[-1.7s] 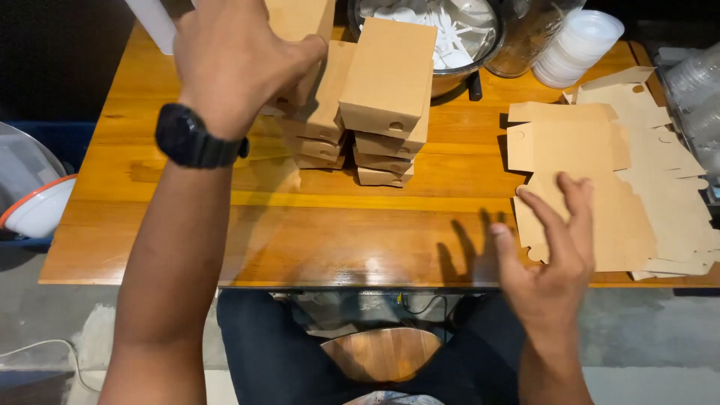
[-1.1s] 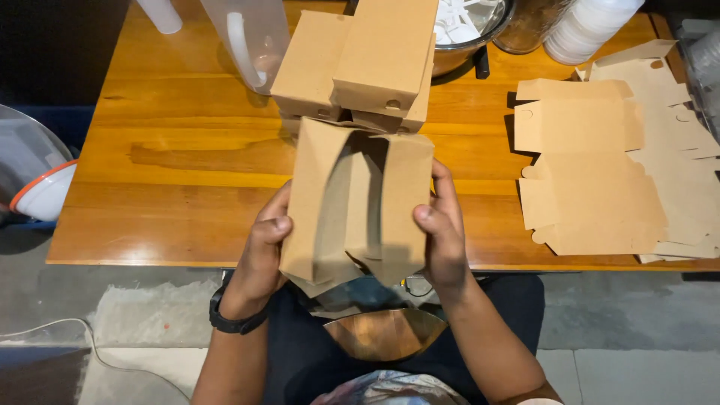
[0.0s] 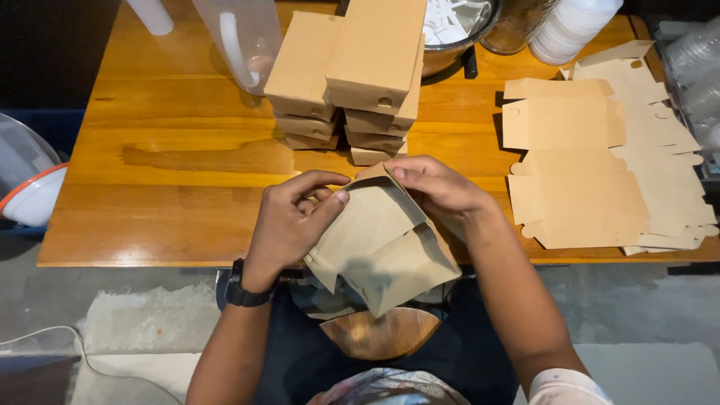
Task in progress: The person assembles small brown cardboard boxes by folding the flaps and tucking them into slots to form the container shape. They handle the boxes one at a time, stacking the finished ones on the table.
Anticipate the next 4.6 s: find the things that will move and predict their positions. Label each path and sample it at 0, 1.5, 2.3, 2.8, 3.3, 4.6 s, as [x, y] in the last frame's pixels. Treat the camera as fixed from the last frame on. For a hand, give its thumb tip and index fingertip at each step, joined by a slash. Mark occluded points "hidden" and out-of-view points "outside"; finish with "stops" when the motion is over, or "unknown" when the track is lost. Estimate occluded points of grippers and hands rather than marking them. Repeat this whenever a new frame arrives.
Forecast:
brown cardboard clamshell box: [380, 240] [359, 237] [307, 205] [304, 194] stops
brown cardboard clamshell box: [377, 51] [377, 51] [377, 51] [385, 52] [420, 188] [437, 185]
left hand: [344, 197]/[345, 179] [314, 195]/[322, 181] [248, 183]/[241, 162] [231, 167]/[228, 149] [359, 229]/[354, 184] [360, 190]/[358, 158]
right hand: [392, 172]/[363, 169] [383, 177]/[373, 167] [341, 116]/[391, 28] [388, 93]/[402, 58] [448, 260]/[510, 156] [472, 245]/[499, 191]

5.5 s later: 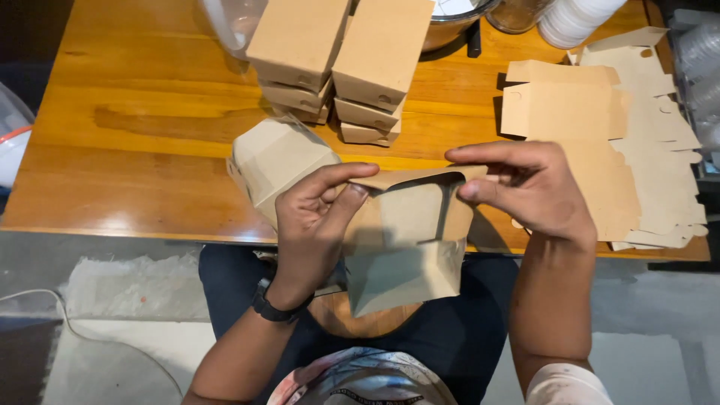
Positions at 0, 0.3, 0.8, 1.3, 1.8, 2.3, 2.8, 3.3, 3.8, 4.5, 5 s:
brown cardboard clamshell box: [279, 163] [279, 163] hidden hidden hidden hidden hidden hidden hidden [269, 128] [278, 132]
brown cardboard clamshell box: [407, 236] [292, 140] [269, 172] [281, 169] [282, 168] [287, 170] [283, 177] [298, 180] [307, 193] [292, 203] [296, 212]
left hand: [358, 185]/[367, 166] [180, 87]/[183, 62] [187, 144]/[181, 127] [213, 145]/[199, 121] [274, 229]/[240, 219] [256, 225]/[241, 215] [244, 224]/[247, 209] [249, 211]/[264, 216] [264, 214]/[227, 188] [244, 196]/[247, 199] [234, 193]/[197, 156]

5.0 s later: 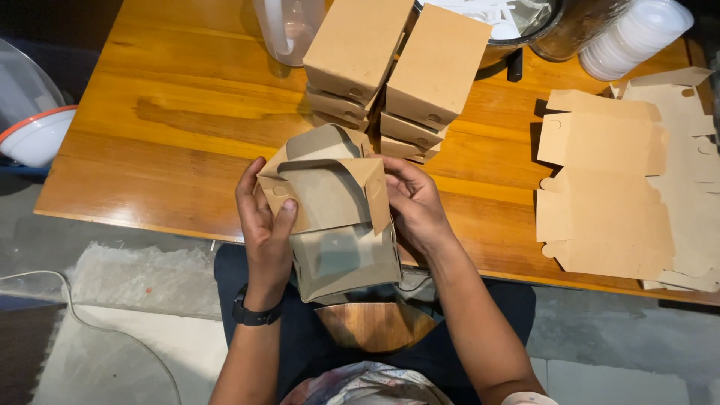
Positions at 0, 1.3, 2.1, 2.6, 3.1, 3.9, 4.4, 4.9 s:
brown cardboard clamshell box: [323, 142] [339, 240] [342, 221] [342, 221] [342, 221] [342, 221] [342, 221] hidden
brown cardboard clamshell box: [335, 225] [347, 227] [293, 181] stops
brown cardboard clamshell box: [439, 65] [439, 65] [433, 59] [432, 142] [487, 192] [460, 221] [478, 234] [408, 232]
left hand: [282, 202]/[247, 161] [313, 179]/[314, 163] [230, 142]/[215, 136] [397, 212]/[376, 166] [473, 265]/[410, 157] [427, 234]/[451, 235] [425, 215]/[430, 162] [348, 187]/[345, 163]
right hand: [379, 183]/[375, 156] [360, 155]/[359, 144] [426, 112]/[451, 82] [470, 219]/[471, 197] [520, 234]/[566, 170] [598, 176]/[597, 90] [621, 167]/[543, 133] [486, 156]/[488, 121]

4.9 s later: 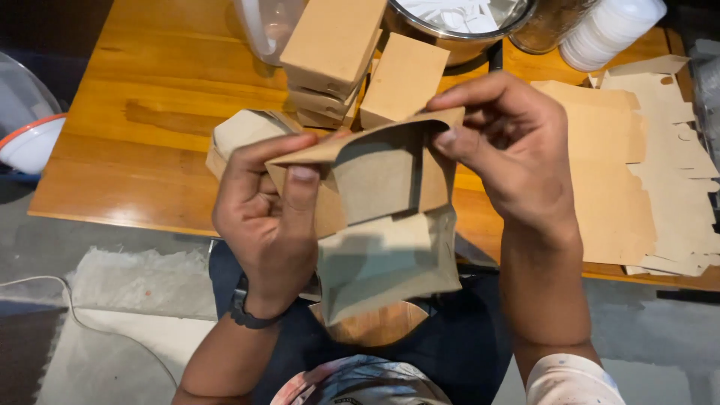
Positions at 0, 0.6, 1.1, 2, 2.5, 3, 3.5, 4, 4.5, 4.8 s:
brown cardboard clamshell box: [377, 214] [306, 189] [208, 136] [254, 161] [280, 177] [290, 182] [323, 209] [352, 217] [363, 233] [348, 227]
left hand: [303, 164]/[303, 144] [209, 114]/[216, 96] [89, 96]/[82, 79] [190, 130]/[175, 111] [218, 145]/[198, 131] [230, 165]/[247, 199] [261, 188]/[244, 164] [305, 187]/[311, 160] [334, 176]/[348, 158] [315, 205]/[321, 195]
right hand: [438, 134]/[440, 102] [335, 84]/[321, 84] [318, 174]/[283, 125] [323, 189]/[316, 182] [337, 213]/[339, 173] [334, 152]/[325, 145] [358, 180]/[370, 158] [407, 171]/[399, 168] [399, 173]/[390, 158] [384, 166]/[375, 147]

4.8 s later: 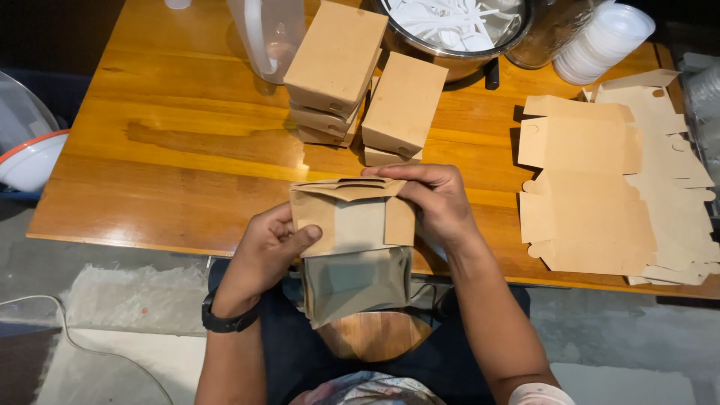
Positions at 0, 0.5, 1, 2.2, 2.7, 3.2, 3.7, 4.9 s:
brown cardboard clamshell box: [354, 247] [236, 162] [258, 146] stops
brown cardboard clamshell box: [404, 104] [401, 104] [435, 100] [462, 61] [540, 131] outside [616, 3] [539, 59]
left hand: [321, 225]/[326, 214] [190, 147]/[173, 145] [247, 179]/[253, 178] [351, 24]/outside outside outside [629, 21]/outside outside
right hand: [389, 186]/[380, 167] [389, 147]/[424, 97] [417, 149]/[452, 105] [540, 53]/[542, 59] [657, 20]/outside outside [626, 16]/[591, 43] outside

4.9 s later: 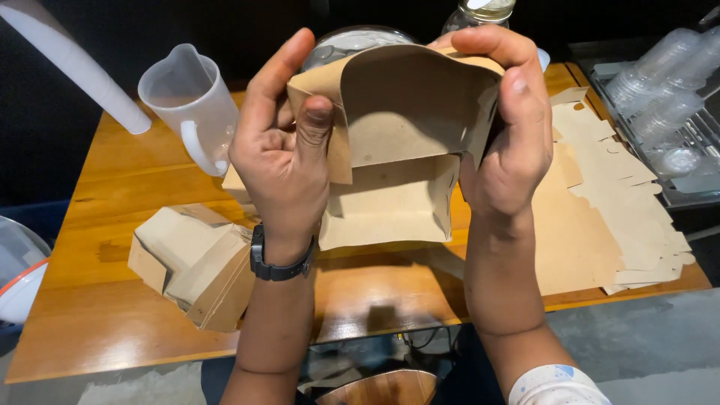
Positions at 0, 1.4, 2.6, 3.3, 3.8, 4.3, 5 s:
brown cardboard clamshell box: [193, 264] [193, 264] [129, 291] hidden hidden hidden hidden
brown cardboard clamshell box: [394, 146] [385, 184] hidden [187, 281] [186, 271] [180, 269] [199, 260]
left hand: [318, 99]/[300, 45] [335, 118]/[346, 94] [207, 358]/[205, 357] [184, 377]/[174, 349] [244, 339]/[233, 318] [228, 325]/[237, 321] [230, 323]/[240, 323]
right hand: [521, 75]/[463, 38] [457, 104]/[452, 75] unknown

